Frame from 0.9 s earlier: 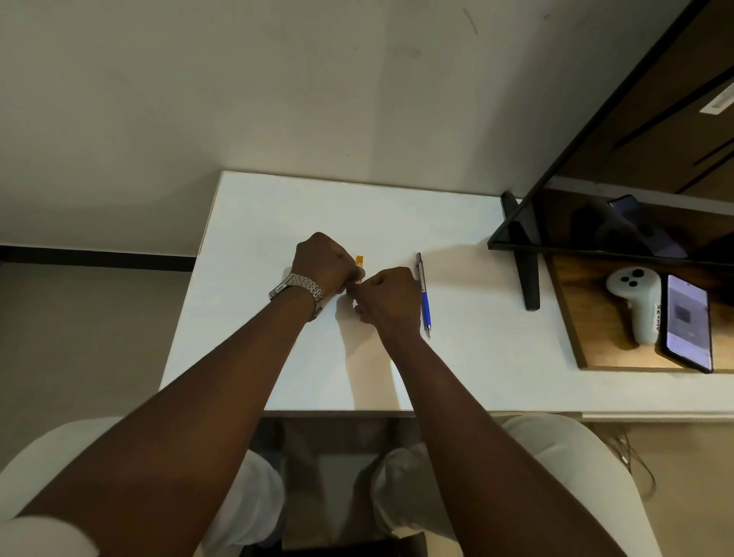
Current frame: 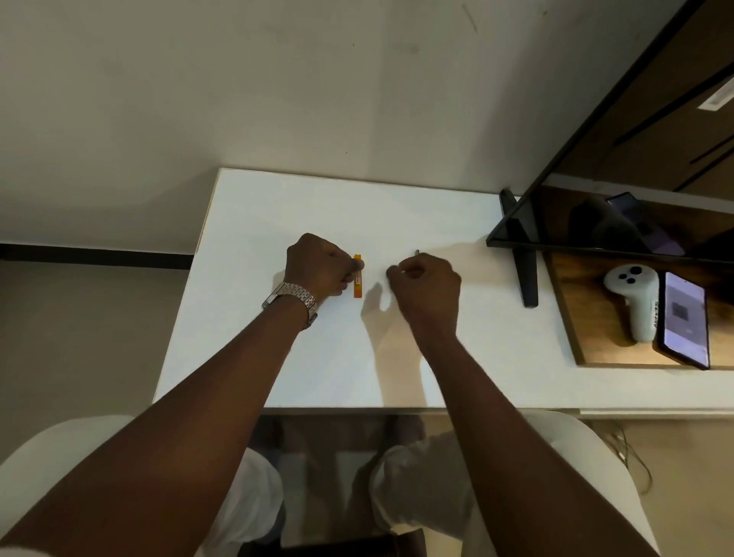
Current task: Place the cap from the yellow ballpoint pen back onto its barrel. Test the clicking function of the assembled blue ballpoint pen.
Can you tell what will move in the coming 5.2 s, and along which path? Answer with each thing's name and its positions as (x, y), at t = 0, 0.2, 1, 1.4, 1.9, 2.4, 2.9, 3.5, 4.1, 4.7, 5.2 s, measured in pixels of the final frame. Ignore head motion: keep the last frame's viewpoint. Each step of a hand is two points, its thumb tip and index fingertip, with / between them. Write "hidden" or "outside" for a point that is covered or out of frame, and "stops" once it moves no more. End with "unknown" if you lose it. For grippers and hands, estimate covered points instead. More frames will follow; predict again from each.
blue and silver pen: (417, 254) (422, 292) (417, 257) (454, 175) (538, 12) outside outside outside outside outside outside
left hand: (357, 266)/(348, 275) (368, 260)/(360, 264) (422, 270)/(419, 264) (454, 200)/(461, 191) (508, 76)/(522, 58) (548, 54)/(572, 26) (546, 52)/(568, 29) (548, 50)/(569, 25) (535, 59)/(564, 22) (549, 60)/(563, 30) (547, 63)/(561, 30)
right hand: (395, 272)/(398, 274) (418, 279)/(427, 281) (415, 236)/(414, 234) (484, 99)/(444, 121) unknown

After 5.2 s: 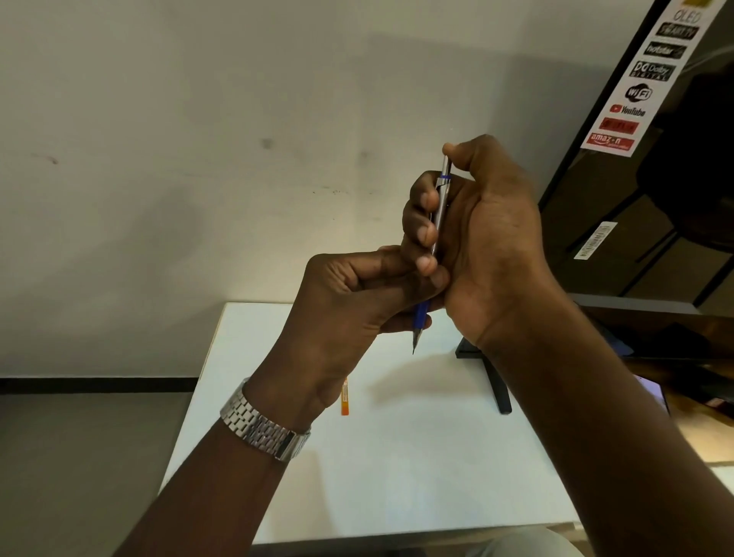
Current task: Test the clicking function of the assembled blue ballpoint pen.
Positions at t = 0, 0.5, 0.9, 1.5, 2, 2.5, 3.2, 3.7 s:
blue and silver pen: (432, 253) (430, 251) (419, 258) (400, 341) (386, 384) (382, 399) stops
left hand: (429, 282)/(437, 261) (431, 276)/(438, 253) (422, 274)/(428, 259) (404, 338)/(409, 342) (387, 386)/(386, 388) (383, 398)/(380, 408) (379, 401)/(376, 412) (372, 392)/(378, 395)
right hand: (444, 152)/(427, 209) (453, 147)/(404, 202) (411, 212)/(398, 212) (396, 311)/(396, 309) (387, 370)/(389, 368) (382, 386)/(384, 385) (381, 389)/(380, 387) (385, 385)/(384, 388)

